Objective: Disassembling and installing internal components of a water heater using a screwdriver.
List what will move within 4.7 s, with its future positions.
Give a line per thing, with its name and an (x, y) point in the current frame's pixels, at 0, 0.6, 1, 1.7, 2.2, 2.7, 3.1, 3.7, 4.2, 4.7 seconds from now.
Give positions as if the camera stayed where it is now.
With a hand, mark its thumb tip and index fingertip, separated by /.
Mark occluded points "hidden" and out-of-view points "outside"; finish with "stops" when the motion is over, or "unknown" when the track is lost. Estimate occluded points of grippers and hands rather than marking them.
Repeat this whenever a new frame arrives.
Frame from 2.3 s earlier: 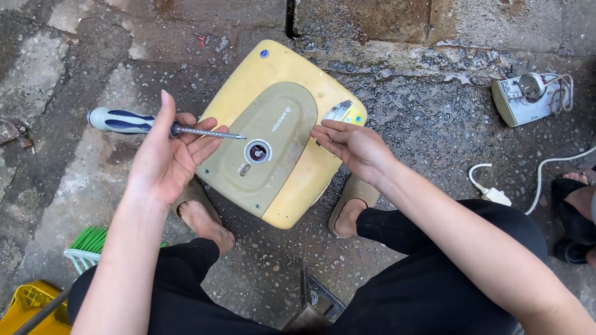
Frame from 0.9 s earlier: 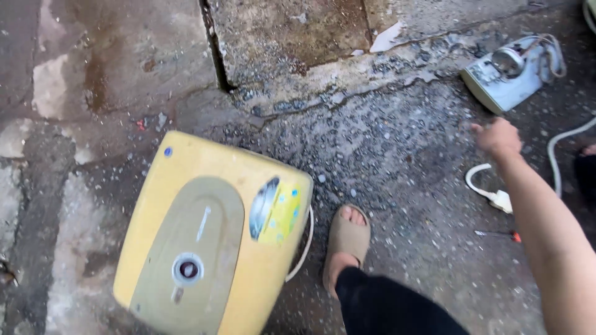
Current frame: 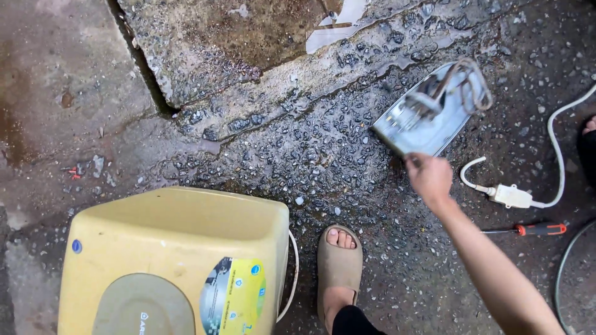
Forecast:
beige access cover with dial hole: (144, 307) (144, 307) (144, 307) outside outside outside outside outside outside outside
grey cover holding a heating element: (431, 112) (392, 169) (390, 163) stops
right hand: (408, 160)/(406, 156) (389, 202)/(382, 188) (392, 182)/(380, 170) outside/(174, 322) (207, 316)/(204, 298) outside/(192, 317) outside outside outside/(147, 334) outside/(182, 323)

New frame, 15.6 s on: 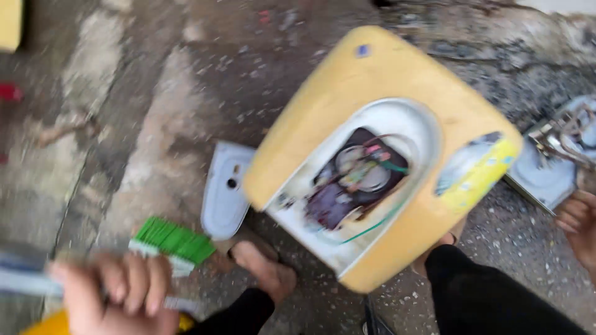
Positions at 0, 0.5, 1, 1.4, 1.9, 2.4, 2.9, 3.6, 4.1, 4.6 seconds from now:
blue and grey screwdriver: (65, 284) outside outside outside outside outside outside (164, 243) (167, 249) (129, 253)
beige access cover with dial hole: (228, 189) (228, 189) (228, 189) (231, 167) (241, 178) (192, 214) stops
left hand: (35, 259)/(98, 291) outside outside outside outside outside outside (199, 233)/(232, 200) (216, 252)/(246, 225) (166, 249)/(200, 222)
right hand: (559, 187)/(557, 192) (316, 167)/(309, 166) (298, 185)/(298, 195) (281, 181)/(283, 186) (299, 170)/(294, 170) (260, 211)/(259, 212) (326, 225)/(327, 207) (290, 228)/(275, 195) (296, 211)/(293, 177) (305, 256)/(295, 234)

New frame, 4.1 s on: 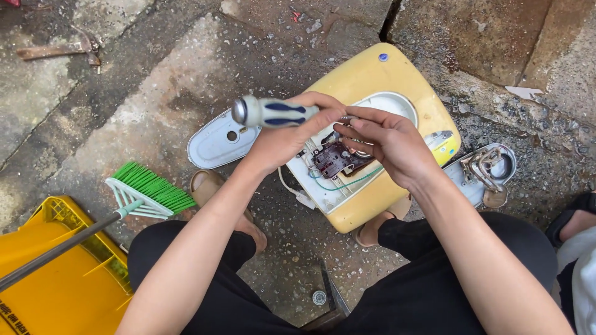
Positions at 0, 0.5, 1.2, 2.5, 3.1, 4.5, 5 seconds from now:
blue and grey screwdriver: (284, 114) (242, 114) (230, 116) (290, 134) (311, 137) (314, 133) (310, 132)
low metal and wood stool: (333, 300) (333, 300) (319, 304) (317, 289) stops
left hand: (337, 112)/(340, 113) (292, 109)/(296, 112) (271, 110)/(278, 112) (309, 141)/(307, 145) (316, 155)/(319, 146) (310, 149)/(312, 129) (315, 147)/(303, 128)
right hand: (357, 124)/(347, 112) (323, 178)/(313, 167) (315, 290)/(318, 287) (330, 167)/(330, 163) (311, 160)/(298, 130) (336, 118)/(331, 100) (305, 151)/(304, 123)

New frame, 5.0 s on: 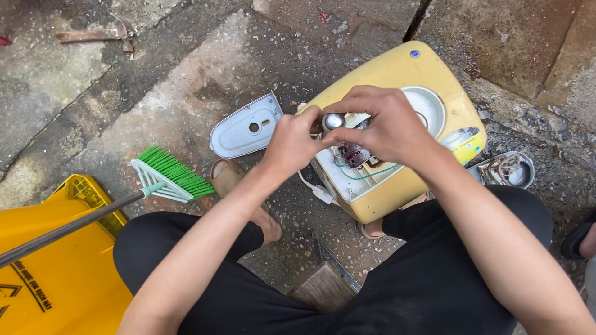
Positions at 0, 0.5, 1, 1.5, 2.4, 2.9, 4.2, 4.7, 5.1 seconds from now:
blue and grey screwdriver: (332, 124) (341, 124) (334, 131) (337, 123) (331, 121) (324, 115) (334, 125) (343, 127) (332, 133)
left hand: (335, 140)/(324, 121) (334, 144)/(330, 125) (324, 148)/(334, 130) (337, 149)/(336, 113) (325, 146)/(319, 133) (333, 138)/(316, 125) (333, 150)/(339, 124) (337, 147)/(339, 125) (330, 149)/(328, 136)
right hand: (328, 141)/(328, 113) (348, 142)/(334, 110) (342, 148)/(332, 121) (333, 144)/(329, 119) (332, 136)/(326, 112) (331, 129)/(319, 104) (333, 140)/(328, 118) (342, 146)/(335, 115) (334, 149)/(330, 120)

